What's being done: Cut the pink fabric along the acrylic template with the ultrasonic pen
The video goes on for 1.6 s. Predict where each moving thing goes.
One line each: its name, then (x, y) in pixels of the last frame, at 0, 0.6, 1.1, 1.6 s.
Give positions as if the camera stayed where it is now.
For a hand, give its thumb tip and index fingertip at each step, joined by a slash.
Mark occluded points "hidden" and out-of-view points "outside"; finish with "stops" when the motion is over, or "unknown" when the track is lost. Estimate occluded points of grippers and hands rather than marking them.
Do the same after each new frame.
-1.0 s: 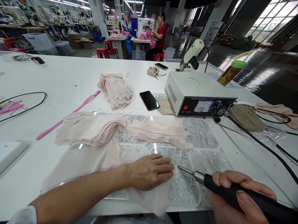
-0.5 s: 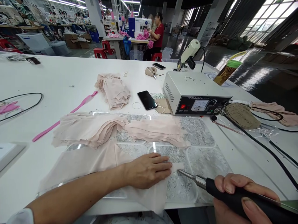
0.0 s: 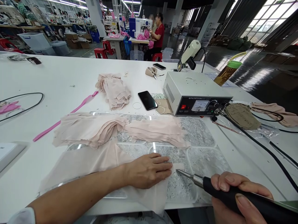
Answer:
black ultrasonic cutting pen with metal tip: (231, 197) (242, 202) (252, 210) hidden
sheer pale pink fabric piece: (112, 159) (111, 159) (116, 163) (119, 164)
left hand: (167, 178)/(172, 173) (165, 176)/(171, 172) (157, 184)/(158, 183) (161, 183)/(164, 178)
right hand: (235, 192)/(245, 193) (242, 196)/(254, 193) (254, 205)/(266, 200) unknown

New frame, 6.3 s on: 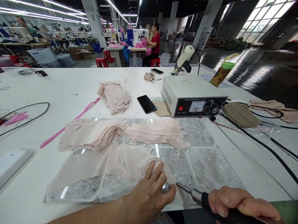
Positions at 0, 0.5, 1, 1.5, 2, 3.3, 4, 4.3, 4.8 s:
black ultrasonic cutting pen with metal tip: hidden hidden hidden (214, 191) (211, 186) (224, 209) (250, 203) (262, 219) outside
sheer pale pink fabric piece: (121, 163) (121, 162) (121, 162) (121, 161) (120, 161) (119, 165) (124, 156) (122, 157) (123, 161)
left hand: (166, 199)/(176, 186) (167, 198)/(177, 186) (170, 200)/(176, 186) (170, 194)/(176, 185) (170, 195)/(176, 185) (151, 171)/(164, 166) (167, 171)/(167, 166) (171, 171)/(171, 170) (179, 179)/(183, 179)

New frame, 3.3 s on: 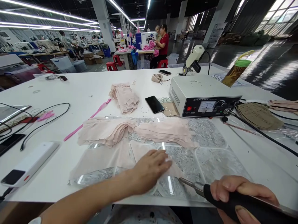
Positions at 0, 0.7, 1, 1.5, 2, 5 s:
black ultrasonic cutting pen with metal tip: (231, 202) (260, 200) (274, 218) outside outside hidden
sheer pale pink fabric piece: (129, 159) (134, 152) (133, 152) (134, 155) stops
left hand: (159, 167)/(172, 163) (174, 168)/(174, 164) (178, 168)/(179, 167) (187, 177)/(191, 177) (188, 176)/(189, 178) (190, 182)/(191, 183)
right hand: (239, 202)/(245, 198) (252, 189)/(264, 186) (284, 213)/(295, 209) outside outside unknown

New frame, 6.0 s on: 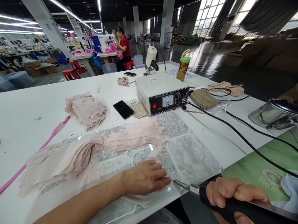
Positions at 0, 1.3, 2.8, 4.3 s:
black ultrasonic cutting pen with metal tip: (228, 205) (231, 205) hidden (207, 185)
left hand: (167, 183)/(169, 180) (161, 181)/(168, 177) (160, 184)/(168, 180) (159, 184)/(167, 180)
right hand: (239, 209)/(241, 204) (237, 208)/(239, 198) unknown

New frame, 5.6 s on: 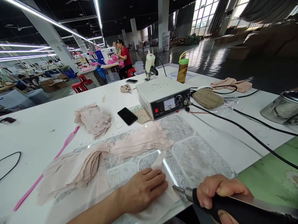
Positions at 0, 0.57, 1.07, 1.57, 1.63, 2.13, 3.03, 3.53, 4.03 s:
black ultrasonic cutting pen with metal tip: (223, 206) (210, 187) (211, 191) (208, 180) (208, 181) (210, 198) (208, 181) (205, 180) (205, 179)
sheer pale pink fabric piece: (112, 190) (111, 190) (111, 188) (110, 179) (110, 180) (110, 176) (109, 173) stops
left hand: (162, 191)/(169, 185) (162, 191)/(167, 186) (159, 196)/(165, 192) (157, 187)/(162, 180) (157, 188)/(162, 182) (157, 190)/(161, 183) stops
right hand: (221, 201)/(224, 197) (202, 180)/(206, 177) (204, 184)/(207, 181) (200, 173)/(203, 168) (200, 173)/(204, 170) (211, 196)/(212, 186) (202, 175)/(207, 173) (200, 174)/(203, 171) (200, 173)/(203, 171)

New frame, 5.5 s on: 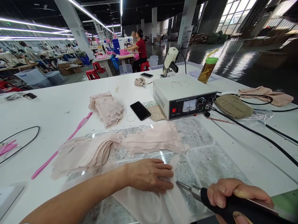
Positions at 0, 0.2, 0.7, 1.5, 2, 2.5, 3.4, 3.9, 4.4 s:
black ultrasonic cutting pen with metal tip: (230, 208) (228, 206) (225, 200) (227, 187) (227, 187) (225, 183) (254, 210) (246, 214) hidden
sheer pale pink fabric piece: (119, 166) (119, 166) (119, 166) (119, 166) (119, 166) (119, 166) (115, 186) (116, 190) (122, 206)
left hand: (168, 194)/(171, 187) (168, 194)/(171, 187) (168, 194)/(171, 187) (168, 194)/(169, 186) (168, 194)/(169, 186) (167, 195)/(169, 187) (146, 208)/(150, 190) (144, 192)/(144, 195) (121, 198)/(123, 200)
right hand: (238, 204)/(241, 198) (233, 201)/(237, 197) (228, 196)/(236, 196) (221, 181)/(228, 181) (221, 180)/(228, 179) (219, 176)/(227, 175) (260, 196)/(257, 183) (189, 202)/(183, 187) (163, 180)/(162, 177)

